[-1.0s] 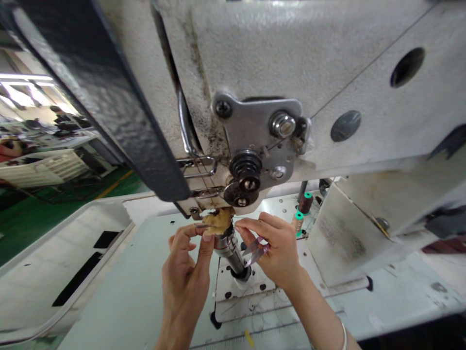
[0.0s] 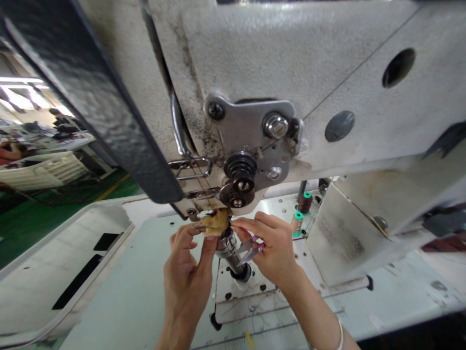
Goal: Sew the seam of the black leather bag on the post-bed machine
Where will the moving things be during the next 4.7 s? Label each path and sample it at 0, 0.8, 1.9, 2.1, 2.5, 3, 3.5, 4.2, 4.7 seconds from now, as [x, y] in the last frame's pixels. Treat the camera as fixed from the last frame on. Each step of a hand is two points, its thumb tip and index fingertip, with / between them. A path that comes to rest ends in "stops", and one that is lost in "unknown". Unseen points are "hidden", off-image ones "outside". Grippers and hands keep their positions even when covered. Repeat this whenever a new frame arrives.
purple-handled thread snips: [252, 249] [255, 250] [251, 251] [251, 250] [248, 251] [257, 254] [299, 296] [306, 264] [259, 277]
dark sewing thread: [230, 224] [232, 225] [230, 223] [229, 223] [229, 224] [231, 229] [253, 258] [257, 258] [240, 265]
left hand: [214, 234]/[211, 229] [213, 236]/[211, 231] [217, 235]/[212, 236] [220, 232]/[216, 234] [222, 228]/[222, 230] [215, 236]/[215, 235] [245, 269]/[256, 269] [225, 285]/[232, 284] [219, 275]/[228, 271]
right hand: [239, 229]/[232, 228] [242, 232]/[234, 228] [238, 231]/[231, 228] [239, 230]/[231, 228] [237, 230]/[232, 228] [240, 236]/[232, 232] [259, 269]/[256, 272] [284, 257]/[284, 247] [246, 285]/[247, 262]

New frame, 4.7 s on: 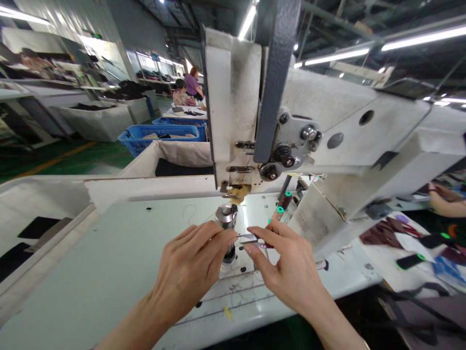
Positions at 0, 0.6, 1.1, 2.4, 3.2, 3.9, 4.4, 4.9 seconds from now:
purple-handled thread snips: [258, 243] [253, 242] [269, 273] [269, 220] [268, 213] [262, 216] stops
dark sewing thread: [243, 234] [243, 234] [235, 250] [240, 211] [240, 208] stops
left hand: [227, 241]/[234, 238] [230, 239]/[234, 235] [239, 274]/[248, 278] [237, 247]/[244, 232] stops
right hand: [249, 248]/[248, 234] [245, 245]/[246, 244] [240, 276]/[228, 256] [243, 212]/[243, 213] [243, 208]/[242, 210] stops

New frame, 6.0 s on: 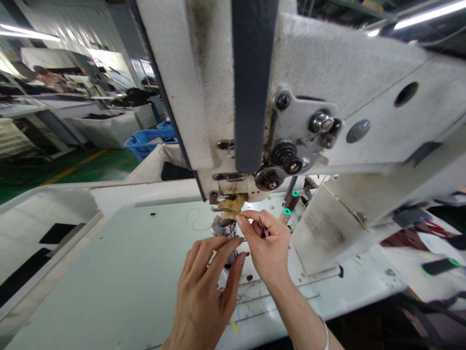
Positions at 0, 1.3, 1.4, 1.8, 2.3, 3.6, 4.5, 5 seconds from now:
left hand: [237, 260]/[243, 243] [230, 267]/[238, 255] [220, 249]/[225, 237] [225, 221]/[228, 217] [230, 218]/[230, 220] [205, 228]/[207, 233] [200, 235]/[200, 238] [202, 236]/[201, 237]

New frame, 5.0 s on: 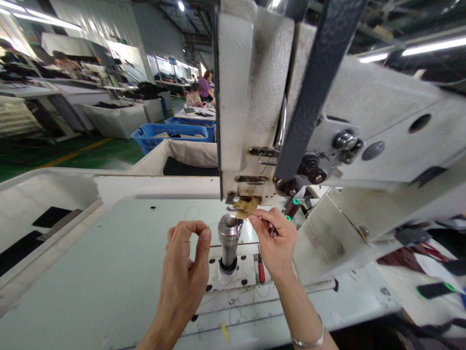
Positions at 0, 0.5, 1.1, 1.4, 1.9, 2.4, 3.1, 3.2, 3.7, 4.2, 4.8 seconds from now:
dark sewing thread: [250, 216] [247, 217] [249, 217] [249, 217] [249, 216] [246, 218] [248, 217] [248, 217] [246, 218] [243, 218] [239, 216]
left hand: [208, 233]/[206, 235] [208, 233]/[206, 237] [208, 235]/[206, 237] [208, 234]/[206, 237] [207, 235]/[205, 237] [210, 231]/[208, 234] [219, 226]/[218, 224] [219, 226]/[219, 224] [223, 223]/[221, 222] [236, 218]/[235, 216] [234, 217]/[236, 217]

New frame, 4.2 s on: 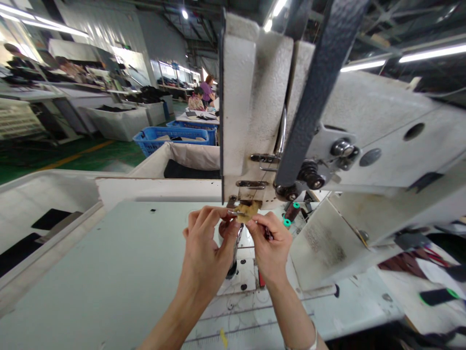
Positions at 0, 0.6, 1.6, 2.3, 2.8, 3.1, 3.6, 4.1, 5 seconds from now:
purple-handled thread snips: [268, 234] [269, 236] [275, 236] [280, 249] [282, 240] [275, 238] [271, 238] stops
dark sewing thread: [244, 222] [240, 220] [244, 223] [251, 232] [257, 225] [250, 221] [247, 219] stops
left hand: [236, 221]/[235, 220] [234, 220]/[237, 220] [229, 231]/[228, 230] [243, 237]/[247, 237] [248, 249]/[257, 233] [245, 249]/[243, 253] [239, 251]/[240, 254] stops
right hand: [249, 221]/[246, 220] [248, 222]/[245, 221] [256, 224]/[253, 225] [254, 237]/[252, 236] [261, 227]/[257, 226] [255, 225]/[252, 225] [251, 223]/[248, 222] stops

